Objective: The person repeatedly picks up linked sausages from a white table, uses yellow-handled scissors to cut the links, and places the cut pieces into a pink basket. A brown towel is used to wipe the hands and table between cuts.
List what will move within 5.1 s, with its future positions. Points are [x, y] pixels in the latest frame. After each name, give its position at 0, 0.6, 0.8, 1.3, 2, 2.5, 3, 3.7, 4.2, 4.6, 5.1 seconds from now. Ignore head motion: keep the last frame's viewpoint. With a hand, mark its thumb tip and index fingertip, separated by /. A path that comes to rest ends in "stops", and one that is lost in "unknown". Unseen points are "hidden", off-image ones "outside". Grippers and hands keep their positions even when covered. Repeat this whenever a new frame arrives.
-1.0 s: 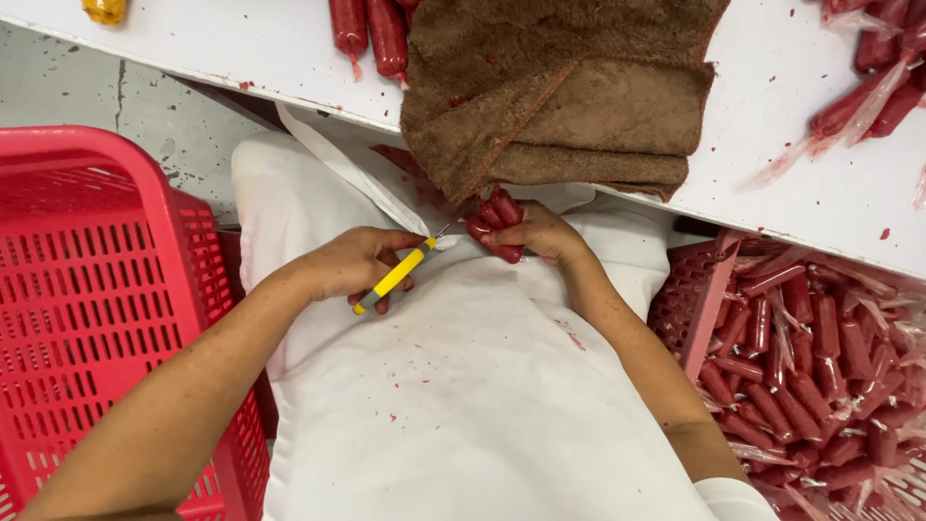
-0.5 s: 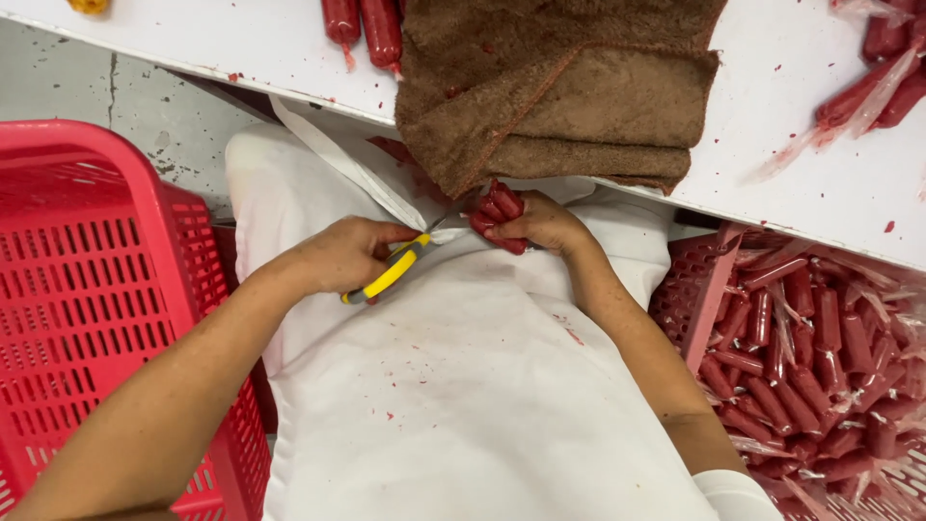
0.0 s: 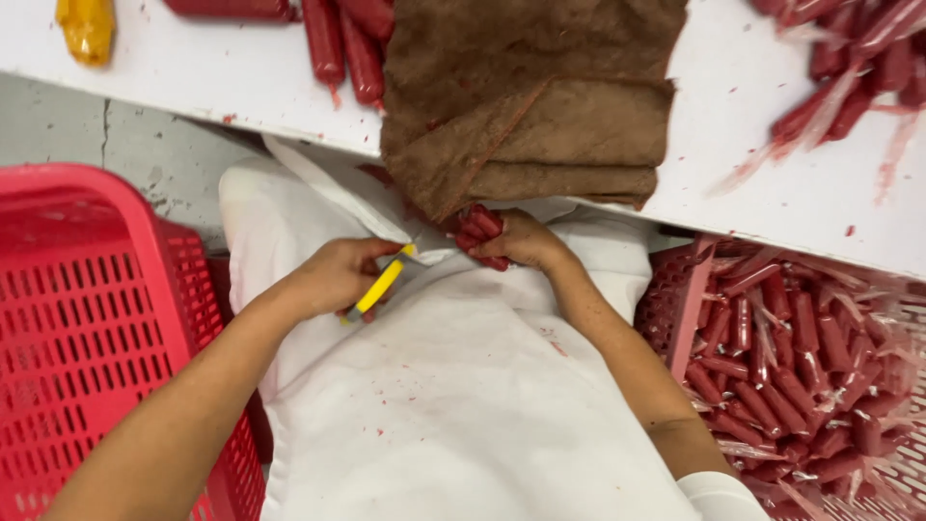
yellow-handled scissors: [385, 281] [375, 253] [362, 257] [362, 243] [354, 241] [354, 237] [355, 239] [355, 240] [360, 244] [338, 239] [382, 286]
bunch of red sausages: [482, 234] outside hidden hidden hidden hidden hidden hidden hidden hidden hidden
bunch of red sausages: [813, 114] [813, 114] [813, 114] [821, 109] outside outside [878, 6] [837, 18] [876, 60] [498, 259] [480, 224]
left hand: [388, 292]/[403, 256] [368, 263]/[385, 225] [367, 265]/[378, 227] [377, 249]/[376, 226] [370, 235]/[370, 231] [371, 229]/[372, 231] [369, 234]/[370, 232] [371, 228]/[373, 231] [372, 236]/[373, 226] [350, 251]/[354, 212] [394, 296]/[396, 254]
right hand: [466, 261]/[478, 246] outside outside [823, 124]/[805, 101] outside outside [901, 2]/outside [822, 45]/outside [832, 101]/[887, 44] [499, 290]/[507, 262] [457, 224]/[465, 214]

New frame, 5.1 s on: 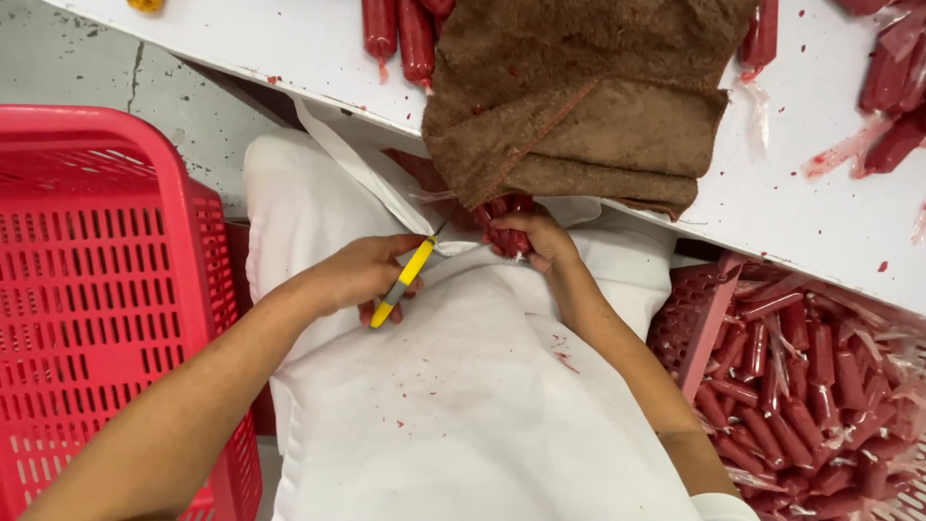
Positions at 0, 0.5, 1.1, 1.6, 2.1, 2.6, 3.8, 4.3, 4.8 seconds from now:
yellow-handled scissors: [408, 275] [410, 264] [398, 270] [389, 275] [399, 272] [389, 273] [387, 283] [398, 273] [406, 277]
left hand: [420, 287]/[423, 245] [430, 273]/[430, 242] [400, 293]/[416, 253] [389, 299]/[414, 251] [394, 294]/[416, 249] [386, 293]/[409, 254] [384, 302]/[411, 258] [398, 293]/[420, 250] [404, 294]/[430, 253]
right hand: [486, 222]/[492, 212] [483, 223]/[486, 212] [486, 238]/[486, 224] [487, 248]/[489, 227] [488, 244]/[489, 227] [492, 245]/[494, 225] [516, 251]/[511, 234] [506, 261]/[501, 241] [509, 276]/[493, 252]

